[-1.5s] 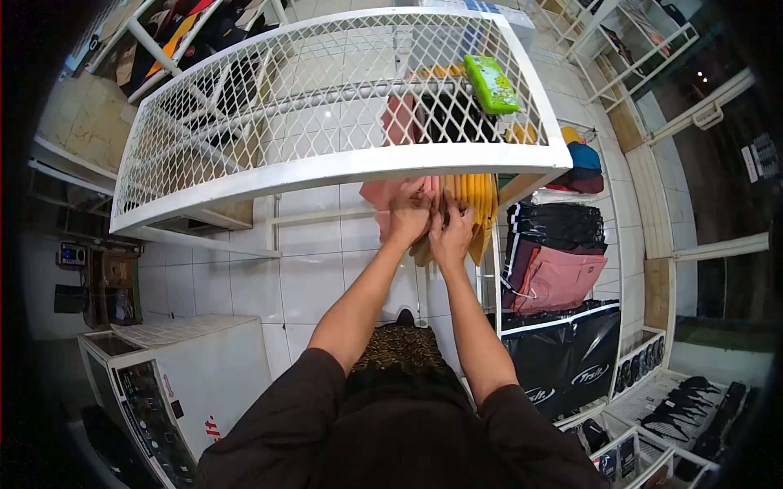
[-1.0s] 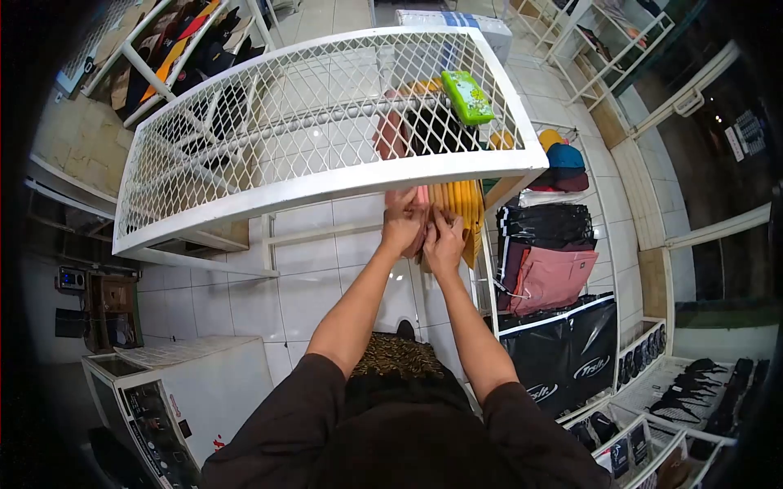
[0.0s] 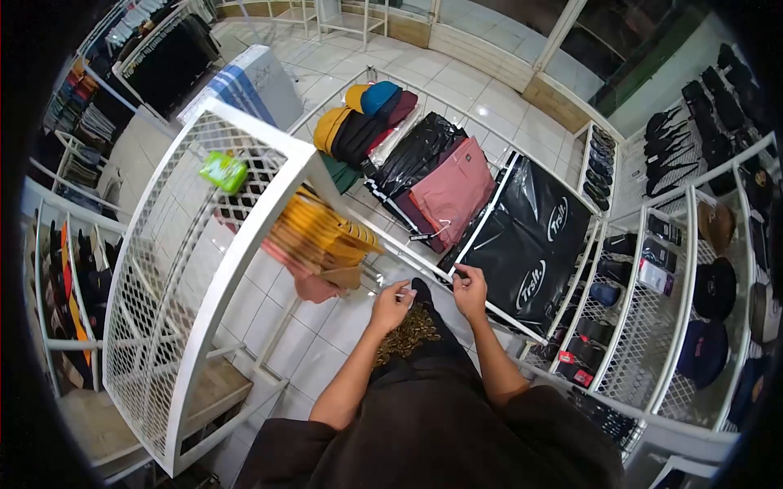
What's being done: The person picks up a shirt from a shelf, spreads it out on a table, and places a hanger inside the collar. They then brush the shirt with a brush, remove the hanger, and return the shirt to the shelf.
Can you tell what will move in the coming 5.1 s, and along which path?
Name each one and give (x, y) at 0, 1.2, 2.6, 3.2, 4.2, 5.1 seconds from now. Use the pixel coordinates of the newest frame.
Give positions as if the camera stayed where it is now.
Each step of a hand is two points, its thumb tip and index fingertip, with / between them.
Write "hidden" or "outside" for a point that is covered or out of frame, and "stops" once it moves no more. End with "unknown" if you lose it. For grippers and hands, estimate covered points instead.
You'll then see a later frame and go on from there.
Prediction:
pink pocket T-shirt: (455, 191) (455, 167) (164, 405) (172, 347) (159, 348) (133, 334)
left hand: (414, 293)/(408, 282) (451, 195)/(453, 188) (137, 422)/(124, 410) (122, 357)/(116, 341) (117, 355)/(117, 353) (132, 369)/(122, 365)
right hand: (455, 275)/(456, 265) (474, 189)/(471, 183) (141, 361)/(143, 346) (146, 281)/(149, 267) (123, 279)/(133, 273) (130, 296)/(149, 264)

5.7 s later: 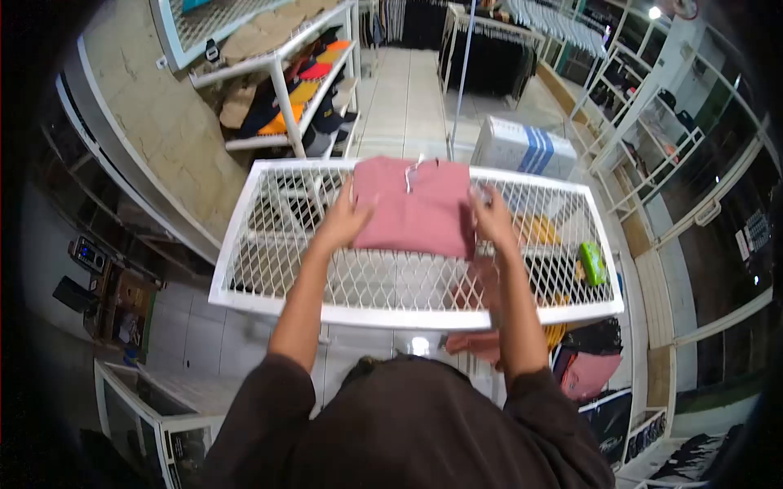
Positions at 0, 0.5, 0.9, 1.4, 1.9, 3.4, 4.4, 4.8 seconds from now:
pink pocket T-shirt: (412, 208) (413, 193) (403, 254) (401, 291) (406, 293) (427, 260) (394, 245) (398, 250)
left hand: (369, 202)/(347, 174) (352, 168)/(332, 128) (354, 277)/(332, 240) (340, 331)/(321, 289) (372, 346)/(342, 304) (461, 203)/(451, 196) (371, 161)/(373, 155) (374, 163)/(382, 157)
right hand: (469, 190)/(487, 180) (493, 169)/(501, 152) (464, 277)/(487, 260) (480, 323)/(503, 296) (452, 340)/(486, 309) (473, 327)/(491, 328) (405, 293)/(408, 283) (440, 172)/(446, 173)

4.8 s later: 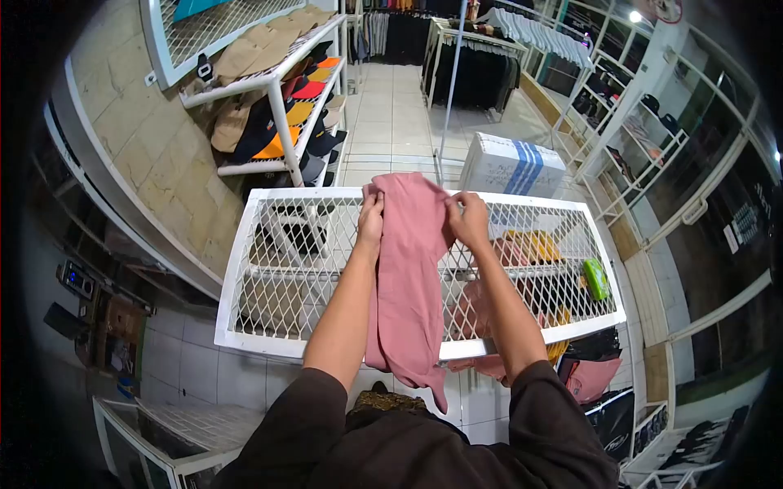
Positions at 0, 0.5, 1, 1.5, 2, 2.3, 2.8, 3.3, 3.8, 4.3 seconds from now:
pink pocket T-shirt: (407, 279) (453, 270) (460, 283) (457, 297) (461, 313) (444, 303) (455, 270) (464, 278) (461, 280) (418, 280)
left hand: (380, 191)/(387, 185) (408, 195)/(408, 196) (405, 374)/(392, 379) (395, 362)/(395, 366) (373, 377)/(375, 379) (374, 373)/(371, 369) (388, 374)/(379, 365) (462, 379)/(469, 356) (426, 205)/(419, 202) (298, 171)/(291, 158)
right hand: (449, 199)/(455, 200) (555, 190)/(563, 189) (516, 337)/(517, 341) (512, 316)/(514, 318) (550, 329)/(563, 322) (496, 304)/(501, 296) (361, 204)/(376, 201) (489, 201)/(492, 208) (490, 221)/(492, 221) (488, 219)/(493, 218)

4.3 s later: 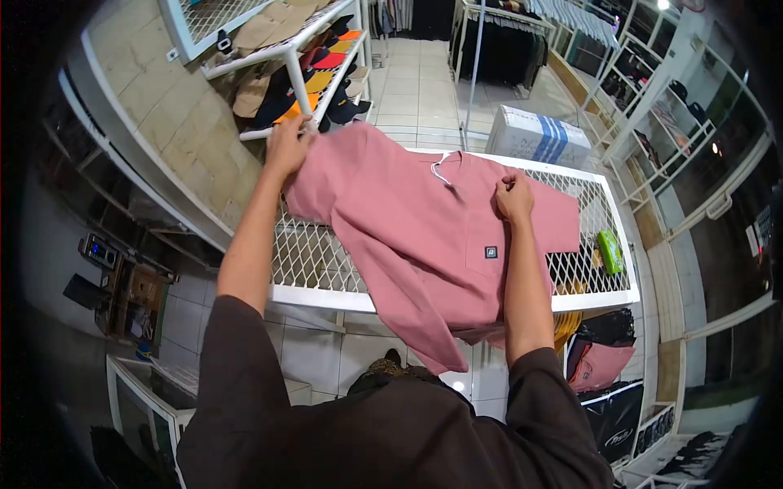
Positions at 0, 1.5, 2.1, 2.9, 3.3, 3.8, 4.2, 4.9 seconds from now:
pink pocket T-shirt: (428, 238) (448, 286) (440, 253) (435, 237) (438, 232) (446, 244) (418, 259) (418, 259)
left hand: (313, 130)/(307, 118) (335, 316)/(345, 300) (323, 199)/(339, 188) (357, 182)/(358, 190) (353, 229)/(340, 202) (313, 304)/(308, 280) (321, 330)/(312, 322) outside/(322, 487)
right hand: (501, 181)/(506, 181) (555, 293)/(548, 281) (579, 207)/(560, 203) (527, 188)/(545, 169) (524, 222)/(545, 200) (571, 290)/(573, 266) (553, 323)/(568, 299) (355, 460)/(340, 454)

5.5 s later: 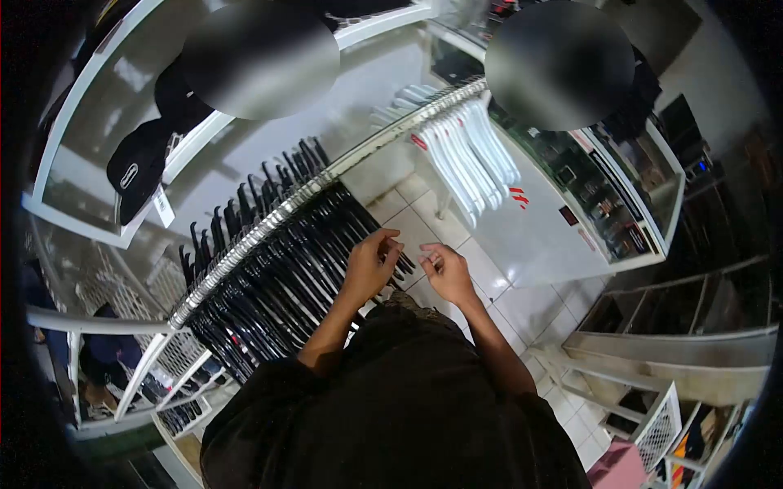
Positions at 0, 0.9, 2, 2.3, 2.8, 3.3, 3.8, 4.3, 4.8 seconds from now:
pink pocket T-shirt: (618, 467) (618, 467) (618, 467) (618, 467) outside outside outside outside outside
black clothes hanger: hidden (455, 215) outside outside (560, 481) outside outside outside hidden
left hand: (399, 248)/(396, 236) (439, 237)/(435, 207) (573, 473)/(584, 477) (595, 461)/(609, 467) (614, 463)/(618, 469) (620, 457)/(623, 467) (619, 456)/(622, 465) (610, 484)/(615, 482) (609, 481)/(613, 477)
right hand: (423, 262)/(425, 248) (494, 284)/(502, 283) outside outside outside outside outside outside outside

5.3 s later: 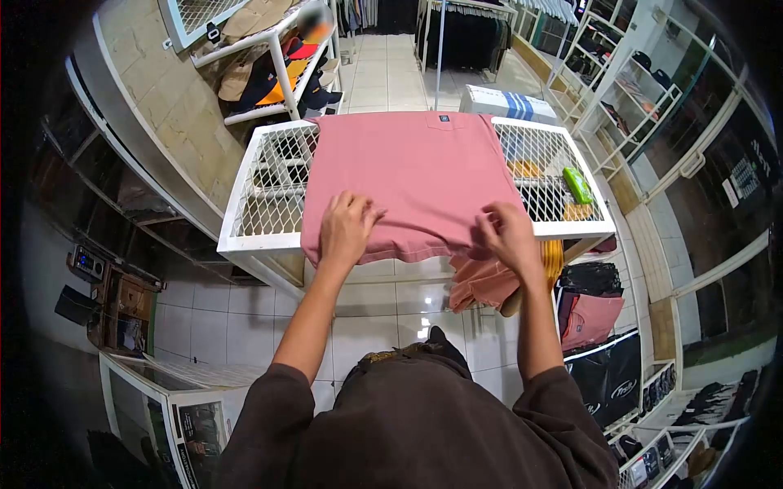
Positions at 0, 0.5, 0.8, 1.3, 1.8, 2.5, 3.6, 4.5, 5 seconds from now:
pink pocket T-shirt: (414, 183) (410, 181) (410, 182) (408, 181) (406, 203) (403, 181) (400, 189) (401, 192) (391, 180)
left hand: (378, 211)/(367, 202) (381, 218)/(354, 193) (380, 221)/(342, 179) (336, 247)/(341, 231) (323, 289)/(318, 294) (377, 231)/(348, 207) (330, 263)/(331, 260) (361, 225)/(341, 183) (364, 228)/(343, 185)
right hand: (482, 219)/(488, 211) (458, 215)/(475, 192) (459, 218)/(480, 179) (507, 244)/(501, 231) (507, 273)/(509, 273) (455, 224)/(473, 207) (499, 254)/(497, 246) (456, 221)/(482, 184) (428, 137)/(431, 137)

